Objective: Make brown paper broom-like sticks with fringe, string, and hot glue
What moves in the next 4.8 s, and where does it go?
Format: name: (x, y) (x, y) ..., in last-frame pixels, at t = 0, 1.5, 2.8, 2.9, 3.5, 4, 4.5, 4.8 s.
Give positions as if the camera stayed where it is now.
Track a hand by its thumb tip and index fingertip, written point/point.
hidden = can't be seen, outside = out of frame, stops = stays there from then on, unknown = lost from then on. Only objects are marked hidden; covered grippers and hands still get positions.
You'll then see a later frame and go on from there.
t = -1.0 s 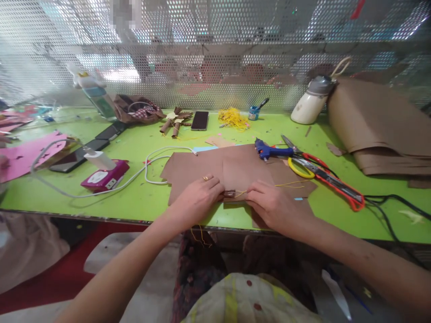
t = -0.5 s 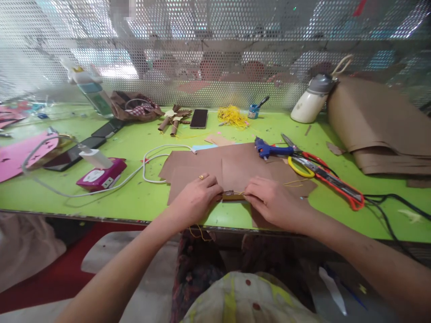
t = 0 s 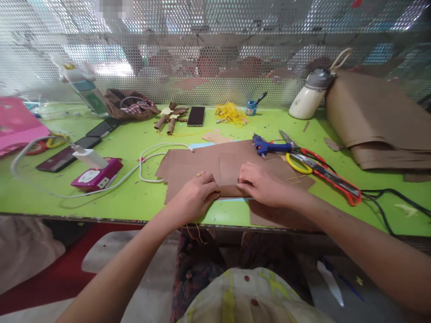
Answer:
right hand: (238, 184)/(244, 189) (262, 185)/(257, 185) (246, 186)/(234, 184) (248, 185)/(238, 182) (236, 195)/(238, 195) (237, 192)/(231, 192) (237, 189)/(232, 191) (242, 186)/(239, 188)

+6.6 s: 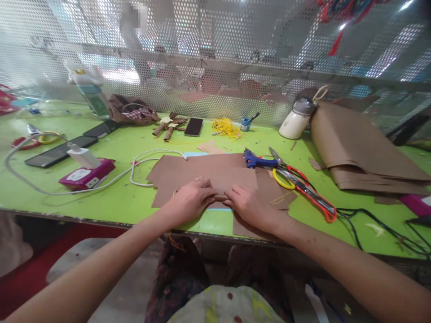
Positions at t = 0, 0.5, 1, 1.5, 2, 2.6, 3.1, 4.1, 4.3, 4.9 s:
brown paper roll with fringe and yellow string: (224, 197) (226, 197) (227, 199) (228, 198) (229, 198) (230, 197) (229, 193) stops
left hand: (217, 198)/(219, 198) (216, 199)/(213, 199) (216, 199)/(216, 199) (217, 196)/(215, 198) (216, 198)/(212, 199) (218, 197)/(212, 199) (218, 192)/(214, 195) (217, 190)/(214, 194) stops
right hand: (225, 203)/(229, 202) (234, 202)/(237, 203) (238, 203)/(241, 205) (240, 198)/(241, 203) (240, 195)/(237, 196) (243, 196)/(245, 203) (246, 194)/(241, 197) (249, 196)/(242, 194) (249, 194)/(243, 194) (249, 189)/(250, 195)

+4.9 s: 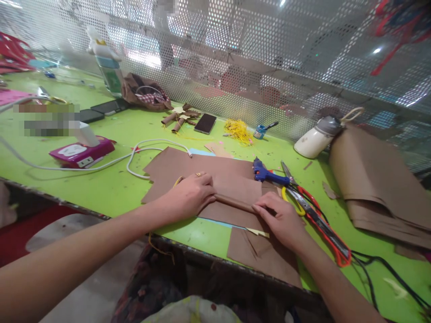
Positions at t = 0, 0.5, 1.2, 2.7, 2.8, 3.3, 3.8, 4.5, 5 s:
left hand: (219, 198)/(213, 200) (218, 197)/(211, 201) (218, 197)/(216, 198) (219, 194)/(211, 196) (217, 197)/(211, 197) (212, 198)/(209, 201) (212, 195)/(210, 195) (214, 192)/(208, 195) (214, 192)/(214, 190)
right hand: (255, 206)/(254, 212) (257, 207)/(251, 207) (256, 204)/(252, 207) (257, 201)/(251, 201) (257, 204)/(252, 207) (254, 214)/(250, 213) (255, 210)/(251, 217) (255, 209)/(248, 207) (253, 206)/(247, 209)

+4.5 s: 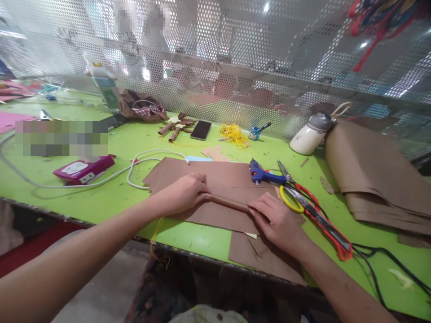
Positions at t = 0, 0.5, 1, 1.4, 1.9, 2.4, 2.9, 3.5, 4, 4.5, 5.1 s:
brown paper roll with fringe and yellow string: (228, 203) (229, 201) (228, 199) (229, 198) (229, 195) (229, 194) (229, 192) (216, 189) (214, 180) (224, 174) (234, 171)
left hand: (213, 196)/(207, 200) (212, 196)/(213, 195) (213, 194)/(211, 198) (212, 193)/(221, 184) (211, 190)/(213, 189) (213, 188)/(208, 193) (214, 186)/(209, 192) (203, 175)/(209, 172) (222, 190)/(227, 193) (234, 177)/(237, 179) (244, 172)/(243, 176)
right hand: (254, 210)/(247, 208) (252, 207)/(247, 211) (252, 205)/(246, 203) (251, 205)/(245, 206) (251, 201)/(246, 201) (252, 197)/(250, 203) (252, 199)/(251, 203) (237, 198)/(237, 201) (240, 198)/(240, 202) (243, 200)/(237, 194) (247, 197)/(240, 193)

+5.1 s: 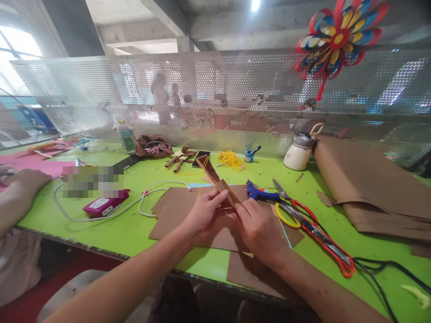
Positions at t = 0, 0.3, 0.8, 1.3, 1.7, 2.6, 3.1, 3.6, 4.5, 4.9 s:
brown paper roll with fringe and yellow string: (226, 193) (224, 194) (217, 201) (218, 198) (218, 197) (218, 199) (217, 197) (219, 198) (214, 199) (216, 199)
blue hot glue gun: (259, 194) (259, 194) (259, 194) (259, 194) (259, 194) (259, 194) (259, 194) (259, 194) (255, 193) (259, 181)
left hand: (231, 193)/(233, 197) (226, 190)/(229, 194) (219, 189)/(218, 195) (218, 191)/(223, 195) (219, 192)/(223, 199) (216, 190)/(223, 195) (217, 190)/(222, 191) (220, 195)/(225, 198) stops
right hand: (240, 215)/(234, 213) (233, 217)/(230, 208) (265, 194)/(262, 191) (217, 208)/(220, 206) (216, 210)/(220, 217) (216, 214)/(217, 227) (214, 216)/(216, 228) (215, 214)/(216, 227) (263, 198)/(255, 192) (264, 186)/(257, 192)

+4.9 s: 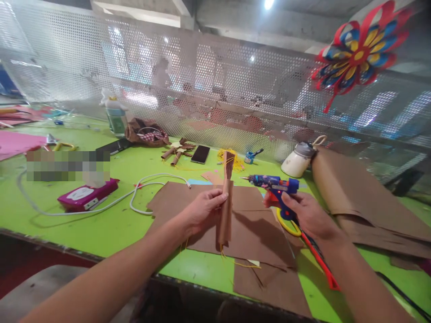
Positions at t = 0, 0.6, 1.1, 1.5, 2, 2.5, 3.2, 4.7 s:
blue hot glue gun: (277, 187) (272, 192) (272, 193) (272, 195) (271, 199) (274, 193) (272, 196) (276, 194)
right hand: (282, 193)/(270, 197) (279, 199)/(271, 210) (279, 202)/(271, 209) (278, 204)/(271, 212) (277, 208)/(271, 217) (280, 202)/(273, 211) (278, 207)/(269, 214) (282, 204)/(274, 212)

